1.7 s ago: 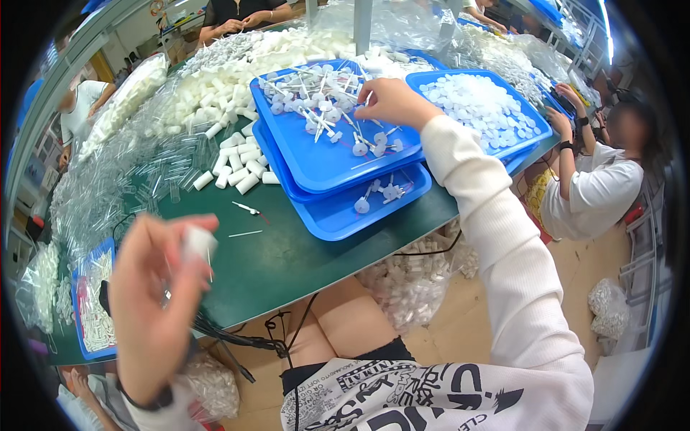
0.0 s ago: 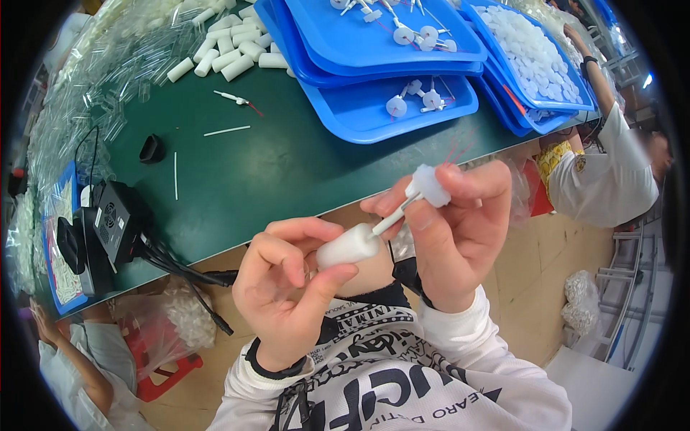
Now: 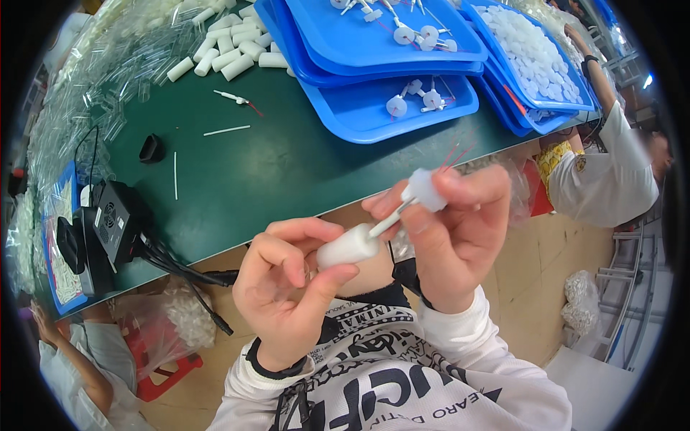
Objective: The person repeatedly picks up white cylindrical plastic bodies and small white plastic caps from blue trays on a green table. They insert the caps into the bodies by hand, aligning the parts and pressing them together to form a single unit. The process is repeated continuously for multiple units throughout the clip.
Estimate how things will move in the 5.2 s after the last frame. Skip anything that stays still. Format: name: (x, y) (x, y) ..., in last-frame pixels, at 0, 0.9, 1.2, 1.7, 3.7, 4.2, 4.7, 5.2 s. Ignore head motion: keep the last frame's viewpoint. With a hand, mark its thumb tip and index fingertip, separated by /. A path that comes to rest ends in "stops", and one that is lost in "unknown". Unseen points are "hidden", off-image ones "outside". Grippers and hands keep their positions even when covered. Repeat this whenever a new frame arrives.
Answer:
white cylindrical body: (347, 248) (357, 252) (364, 266) (368, 273) (319, 251) (336, 255) stops
white cap with stem and wires: (425, 191) (399, 235) (408, 257) (403, 265) (352, 244) (369, 248) (372, 241) (367, 245)
left hand: (346, 265)/(299, 275) (353, 268)/(306, 274) (360, 279)/(310, 283) (370, 287)/(322, 297) (325, 266)/(285, 279) (333, 264)/(301, 275) (338, 263)/(304, 277) (341, 266)/(308, 286)
right hand: (404, 218)/(434, 181) (395, 253)/(415, 182) (410, 288)/(450, 136) (398, 275)/(387, 241) unknown

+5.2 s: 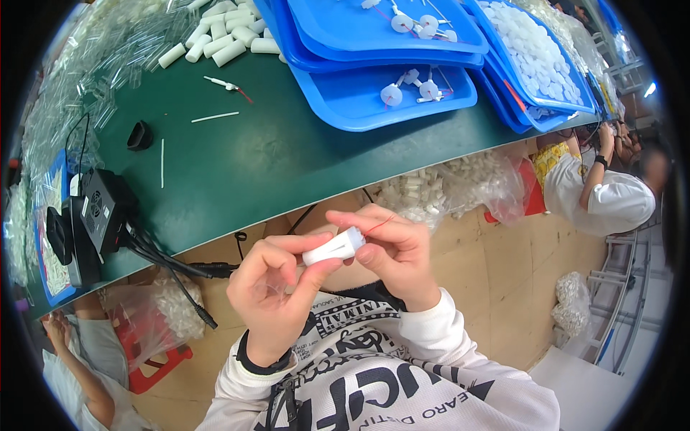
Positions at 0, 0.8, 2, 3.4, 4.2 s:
white cylindrical body: (328, 250) (356, 231) (326, 262) (329, 290) (336, 278)
white cap with stem and wires: (355, 238) (392, 219) (352, 247) (362, 287) (356, 267)
clear plastic tube: (276, 284) (314, 257) (307, 274) (324, 292) (335, 280)
left hand: (328, 260)/(292, 281) (331, 268)/(322, 241) (334, 281)/(319, 243) (325, 297)/(340, 290) (324, 281)/(333, 261)
right hand: (350, 256)/(336, 215) (371, 237)/(364, 207) (353, 259)/(343, 228) (360, 302)/(361, 273) (379, 291)/(395, 249)

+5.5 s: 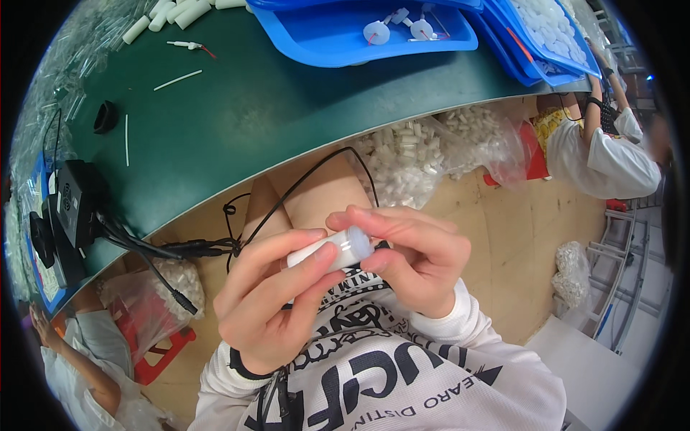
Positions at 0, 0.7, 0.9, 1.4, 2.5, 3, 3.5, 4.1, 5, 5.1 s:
white cylindrical body: (321, 253) (304, 244) (305, 241) (322, 248) (329, 253) (330, 262) (329, 258) (327, 250) (340, 239) (362, 205)
white cap with stem and wires: (359, 242) (336, 231) (338, 225) (351, 234) (357, 239) (363, 249) (357, 245) (361, 224) (372, 226) (391, 195)
clear plastic tube: (318, 255) (299, 247) (302, 244) (319, 250) (324, 257) (321, 266) (321, 262) (319, 257) (333, 242) (357, 208)
left hand: (331, 271)/(330, 249) (304, 262)/(316, 238) (305, 253)/(317, 237) (308, 265)/(316, 257) (324, 271)/(333, 256) (319, 275)/(317, 272) (313, 276)/(325, 278) (323, 281)/(278, 271) (327, 260)/(313, 245) (336, 254)/(323, 225)
right hand: (351, 263)/(354, 214) (341, 265)/(334, 202) (331, 273)/(332, 192) (334, 283)/(347, 208) (351, 263)/(352, 209) (345, 280)/(349, 224) (359, 275)/(358, 217) (352, 246)/(345, 199) (368, 237)/(382, 212) (382, 204)/(395, 177)

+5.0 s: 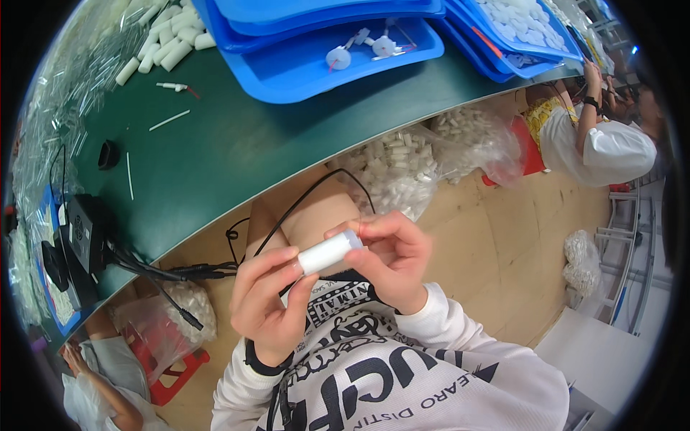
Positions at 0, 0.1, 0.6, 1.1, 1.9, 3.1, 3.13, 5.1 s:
white cylindrical body: (323, 254) (345, 221) (409, 157) hidden hidden hidden hidden hidden
white cap with stem and wires: (353, 240) (371, 208) hidden hidden hidden hidden hidden hidden
clear plastic tube: (318, 258) (340, 224) (409, 157) hidden hidden hidden hidden hidden
white cylindrical body: hidden hidden hidden hidden hidden (270, 242) (271, 242) (303, 237)
white cap with stem and wires: hidden hidden hidden hidden hidden (379, 170) (378, 168) (329, 216)
clear plastic tube: hidden hidden hidden hidden (90, 40) (216, 263) (217, 262) (260, 283)
left hand: (315, 274)/(299, 262) (324, 269)/(307, 243) (130, 304)/(115, 249) (97, 104)/(92, 95) (97, 41)/(88, 32) (277, 265)/(215, 244) (278, 266)/(214, 247) (309, 244)/(272, 267)
right hand: (350, 251)/(360, 226) (364, 218)/(374, 191) (401, 157)/(417, 154) (421, 180)/(425, 169) outside (366, 182)/(367, 120) (364, 186)/(366, 123) (321, 246)/(307, 210)

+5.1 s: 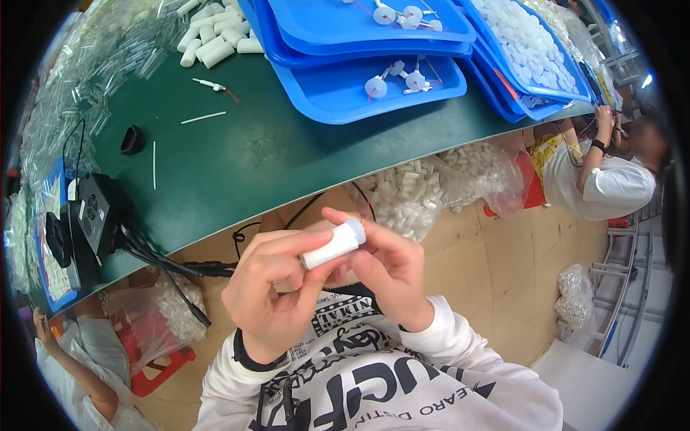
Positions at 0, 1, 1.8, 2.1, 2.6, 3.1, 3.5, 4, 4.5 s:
white cylindrical body: (329, 247) (353, 244) (335, 240) (333, 246) (317, 275) (320, 286) (317, 295) (312, 274) (316, 288)
white cap with stem and wires: (355, 231) (386, 229) (364, 223) (358, 232) (340, 262) (341, 277) (344, 285) (332, 265) (345, 279)
clear plastic tube: (284, 286) (309, 263) (306, 259) (306, 260) (312, 279) (315, 290) (312, 298) (310, 276) (314, 290)
left hand: (332, 254)/(299, 271) (327, 268)/(314, 240) (321, 262)/(310, 233) (319, 266)/(313, 233) (330, 284)/(315, 247) (329, 292)/(322, 256) (338, 298)/(320, 273) (305, 271)/(318, 268) (324, 293)/(335, 281)
right hand: (343, 257)/(334, 222) (356, 257)/(352, 225) (377, 228)/(331, 208) (360, 235)/(335, 223) (346, 274)/(338, 241) (346, 283)/(338, 262) (348, 298)/(339, 271) (362, 265)/(352, 212) (345, 300)/(334, 268)

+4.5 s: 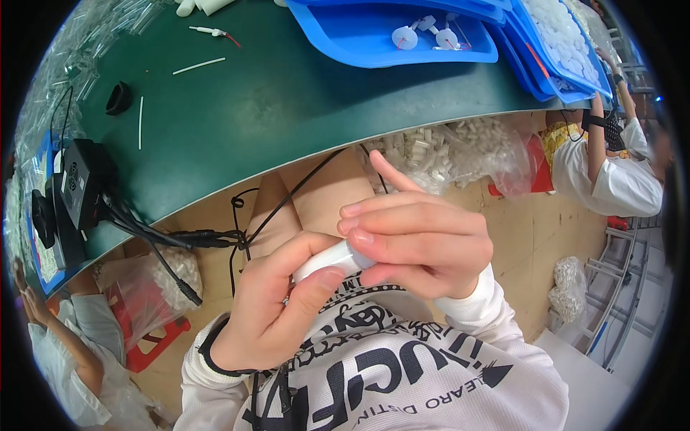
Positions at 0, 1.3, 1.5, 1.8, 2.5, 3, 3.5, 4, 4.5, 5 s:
white cylindrical body: (326, 264) (328, 263) (325, 266) (328, 228) (300, 202) (307, 199) (312, 203) (307, 200) (306, 210) (317, 198)
white cap with stem and wires: (361, 254) (351, 251) (347, 256) (342, 216) (295, 179) (302, 185) (307, 192) (299, 185) (301, 183) (309, 185)
clear plastic tube: (322, 266) (326, 265) (323, 268) (327, 230) (301, 206) (308, 202) (313, 205) (308, 204) (308, 213) (318, 202)
left hand: (334, 270)/(346, 255) (337, 265)/(348, 274) (334, 266)/(340, 282) (329, 235)/(344, 255) (284, 190)/(324, 191) (286, 188)/(333, 190) (290, 194)/(333, 197) (288, 184)/(330, 192) (293, 183)/(298, 221) (298, 186)/(333, 183)
right hand: (360, 280)/(352, 241) (361, 266)/(361, 233) (361, 267)/(359, 238) (354, 236)/(349, 200) (309, 219)/(295, 224) (301, 215)/(294, 213) (304, 218)/(301, 224) (319, 190)/(298, 229) (325, 193)/(291, 228) (322, 192)/(307, 218)

